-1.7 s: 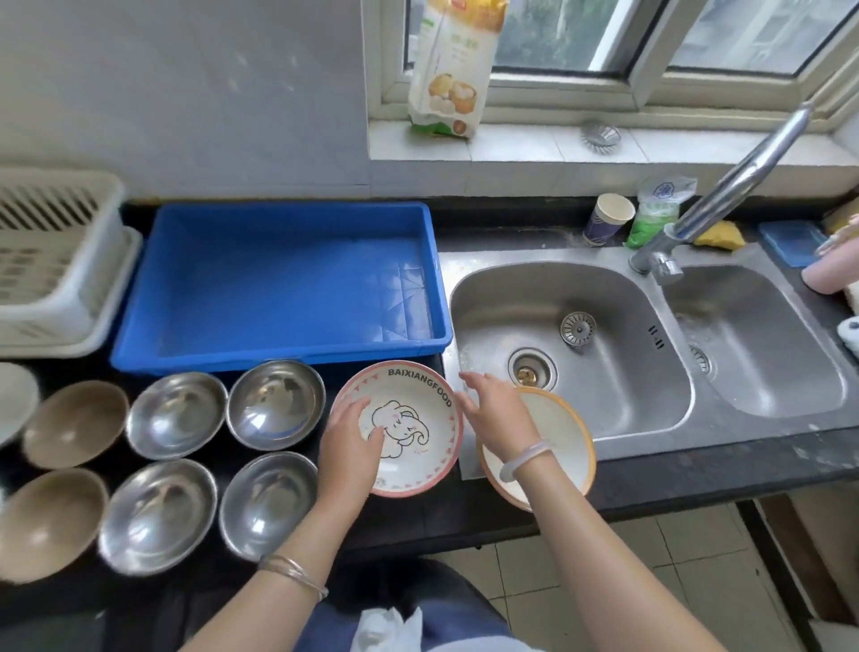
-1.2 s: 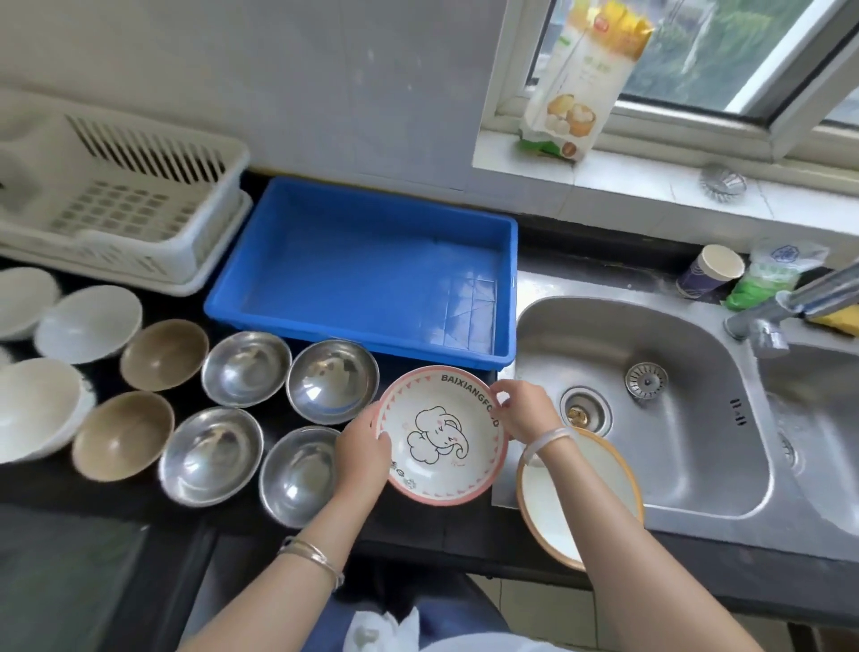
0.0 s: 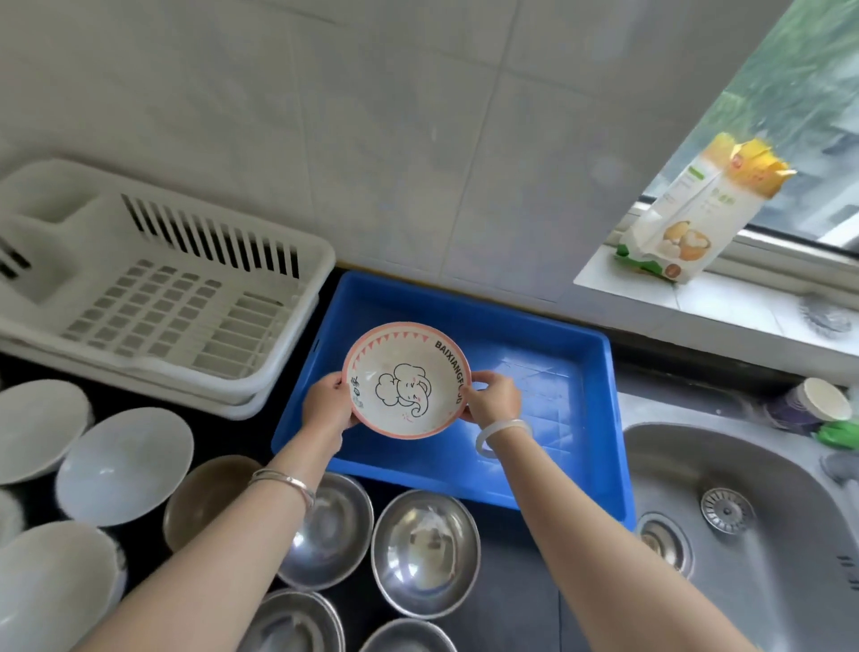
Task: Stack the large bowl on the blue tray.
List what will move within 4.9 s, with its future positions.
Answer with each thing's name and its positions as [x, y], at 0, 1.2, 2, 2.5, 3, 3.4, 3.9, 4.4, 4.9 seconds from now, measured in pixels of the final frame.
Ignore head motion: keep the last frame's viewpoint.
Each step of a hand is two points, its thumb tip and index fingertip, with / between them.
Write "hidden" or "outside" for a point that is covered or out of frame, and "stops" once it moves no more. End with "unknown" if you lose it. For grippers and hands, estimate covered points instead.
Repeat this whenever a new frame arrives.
pink-rimmed elephant bowl: [407, 380] [389, 342] [390, 383] stops
orange-rimmed large bowl: outside outside outside outside outside [617, 550] [436, 363] [396, 328] [392, 332]
left hand: [346, 388]/[365, 380] [345, 360]/[349, 355] [454, 447]/[446, 424] outside/[672, 629] outside/[666, 610] [565, 527]/[561, 511] [389, 375]/[388, 354] [357, 338]/[354, 315] [353, 341]/[350, 326]
right hand: [467, 393]/[463, 379] [433, 365]/[431, 357] [523, 430]/[507, 421] outside outside [685, 571]/[679, 557] [491, 362]/[482, 354] [447, 331]/[438, 331] [441, 329]/[441, 326]

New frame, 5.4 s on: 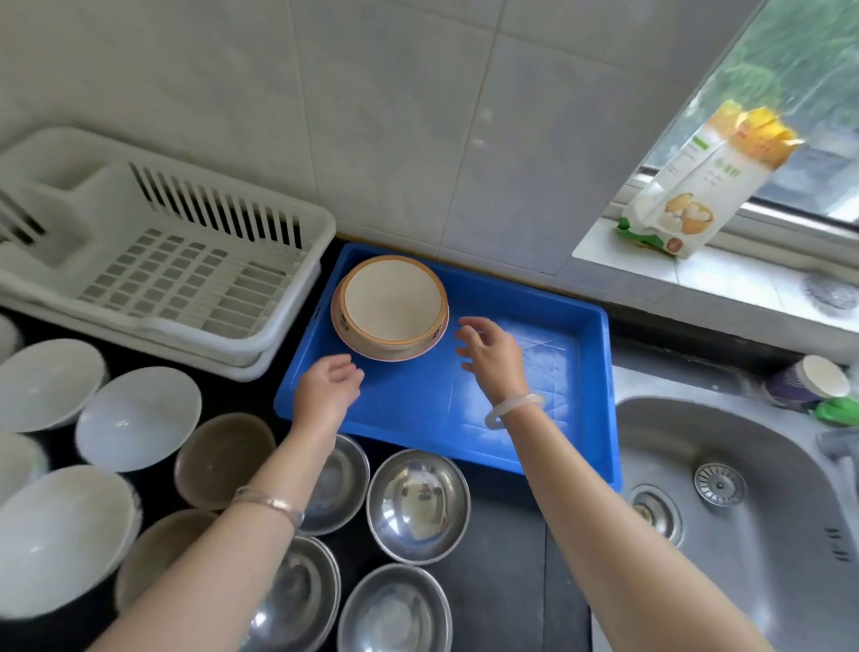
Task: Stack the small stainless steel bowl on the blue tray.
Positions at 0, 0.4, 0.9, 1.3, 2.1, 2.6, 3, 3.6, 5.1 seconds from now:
small stainless steel bowl: [417, 505] [417, 505] [447, 519] [482, 519] [464, 548] [469, 495] [503, 395] [488, 356] [487, 322]
small stainless steel bowl: [395, 613] [395, 613] [396, 631] [433, 587] [452, 534] [468, 480] [503, 384] [487, 351] [486, 313]
left hand: [358, 370]/[350, 357] [386, 541]/[380, 529] [379, 583]/[401, 572] [407, 550]/[415, 544] [417, 526]/[408, 513] [430, 465]/[427, 461] [470, 371]/[469, 367] [457, 349]/[465, 349] [425, 411]/[424, 393]
right hand: [466, 330]/[456, 324] [475, 495]/[473, 487] [494, 523]/[483, 512] [515, 539]/[508, 524] [498, 539]/[491, 533] [511, 491]/[500, 493] [540, 396]/[531, 398] [522, 352]/[517, 355] [505, 382]/[491, 384]

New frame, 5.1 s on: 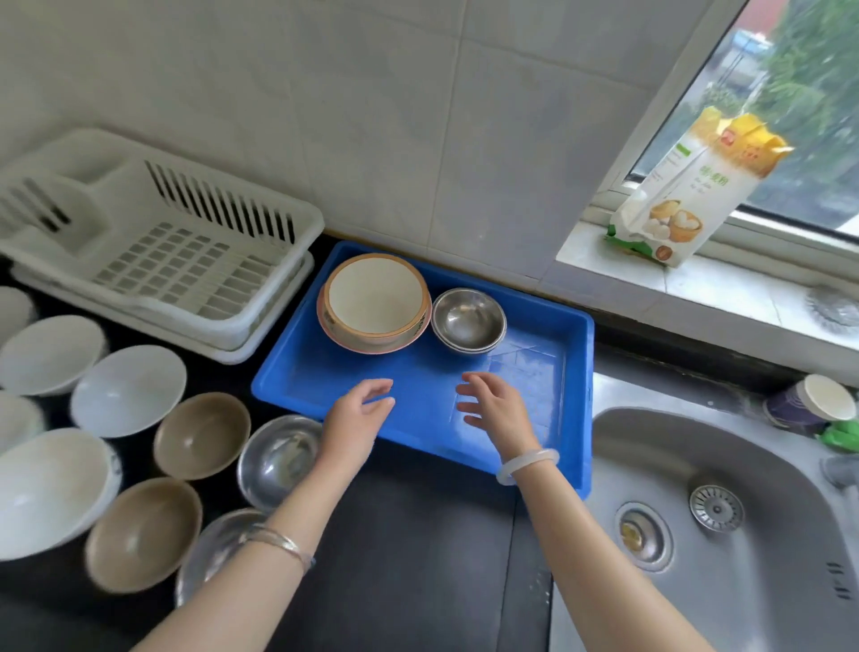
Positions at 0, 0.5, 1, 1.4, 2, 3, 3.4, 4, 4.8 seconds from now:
small stainless steel bowl: [281, 462] [281, 462] [319, 478] [361, 494] [332, 516] [454, 350] [474, 318] stops
small stainless steel bowl: [215, 553] [215, 553] [222, 615] [271, 553] [315, 524] [452, 345] [475, 311] stops
left hand: [389, 401]/[391, 384] [237, 536]/[232, 484] [228, 526]/[253, 514] [254, 489]/[270, 479] [281, 498]/[283, 501] [412, 328]/[423, 333] [436, 304]/[442, 312] [445, 317]/[433, 290] [425, 357]/[421, 339]
right hand: [472, 379]/[458, 380] [333, 471]/[347, 453] [362, 483]/[350, 478] [373, 507]/[365, 494] [373, 499]/[363, 492] [493, 354]/[482, 349] [510, 322]/[503, 323] [505, 318]/[501, 315] [501, 349]/[493, 347]

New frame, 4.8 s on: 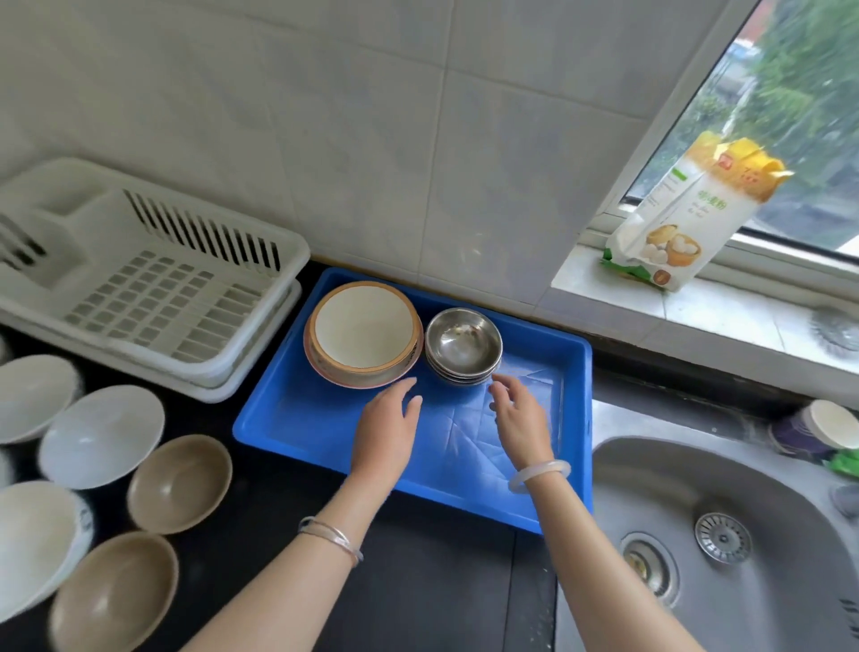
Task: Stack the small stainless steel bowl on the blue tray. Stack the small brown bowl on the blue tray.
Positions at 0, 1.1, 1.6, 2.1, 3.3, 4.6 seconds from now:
small brown bowl: [180, 484] [184, 484] [120, 594] [145, 576] [530, 401] [533, 366]
small brown bowl: [114, 593] [143, 581] [156, 580] [171, 567] [526, 407] [531, 372]
left hand: [416, 394]/[412, 374] outside/[51, 608] [54, 627]/[77, 600] [84, 619]/[88, 592] [497, 400]/[510, 398] [507, 384]/[518, 381]
right hand: [495, 383]/[487, 379] [236, 480]/[226, 474] [174, 548]/[174, 539] [190, 556]/[195, 524] [553, 433]/[540, 430] [554, 399]/[542, 394]

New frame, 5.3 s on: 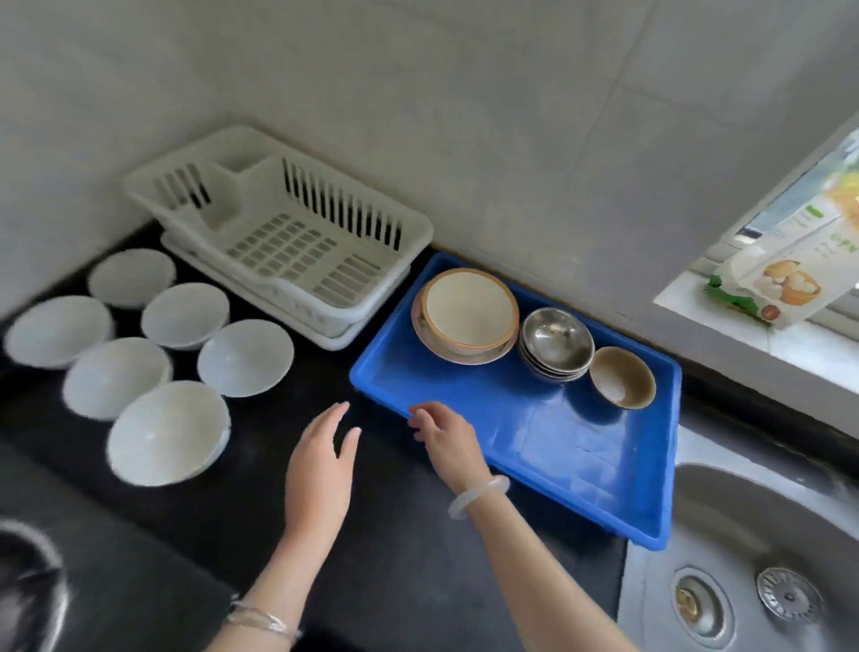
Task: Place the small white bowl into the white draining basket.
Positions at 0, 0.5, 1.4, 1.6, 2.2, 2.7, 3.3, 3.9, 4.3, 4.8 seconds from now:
small white bowl: [246, 358] [253, 358] [173, 424] [178, 430] [179, 431] [217, 267] [278, 203] [281, 207] [278, 205] [274, 204]
white bowl with dark markings: [168, 433] [171, 434] [184, 472] [185, 469] [186, 450] [232, 309] [289, 236] [292, 240] [288, 239] [250, 227]
left hand: [354, 427]/[345, 400] [148, 475]/[118, 438] [103, 460]/[120, 440] [126, 463]/[119, 443] [125, 467]/[124, 441] [160, 285]/[153, 270] [244, 215]/[248, 207] [250, 220]/[257, 212] [247, 215]/[254, 209] [174, 242]/[170, 233]
right hand: [419, 411]/[406, 411] [275, 374]/[280, 372] [216, 402]/[208, 412] [216, 409]/[211, 415] [214, 421]/[210, 412] [256, 264]/[250, 258] [310, 209]/[305, 206] [310, 203]/[305, 213] [311, 198]/[312, 209] [238, 197]/[223, 202]

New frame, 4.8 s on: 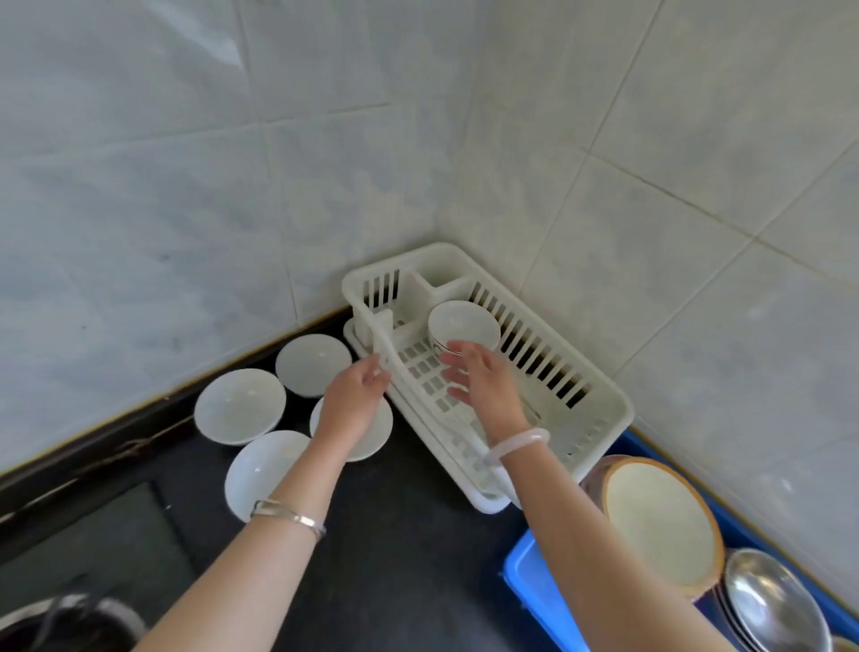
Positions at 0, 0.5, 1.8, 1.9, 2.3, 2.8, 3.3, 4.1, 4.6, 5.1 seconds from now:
small white bowl: [368, 430] [349, 425] [266, 476] [267, 475] [268, 477] [347, 405] [524, 373] [537, 394] [539, 394] [530, 396]
small white bowl: [264, 475] [275, 478] [276, 517] [274, 518] [276, 506] [352, 449] [520, 408] [531, 426] [534, 426] [522, 424]
left hand: [385, 368]/[377, 350] [256, 512]/[220, 471] [240, 496]/[236, 478] [245, 502]/[237, 480] [240, 496]/[237, 476] [311, 418]/[312, 391] [490, 376]/[494, 360] [504, 399]/[504, 388] [505, 392]/[510, 382] [370, 382]/[365, 362]
right hand: [463, 344]/[446, 344] [379, 438]/[388, 425] [321, 461]/[317, 466] [320, 463]/[311, 467] [303, 458]/[304, 447] [397, 371]/[391, 383] [551, 345]/[544, 369] [556, 375]/[558, 390] [571, 379]/[568, 395] [415, 385]/[401, 386]

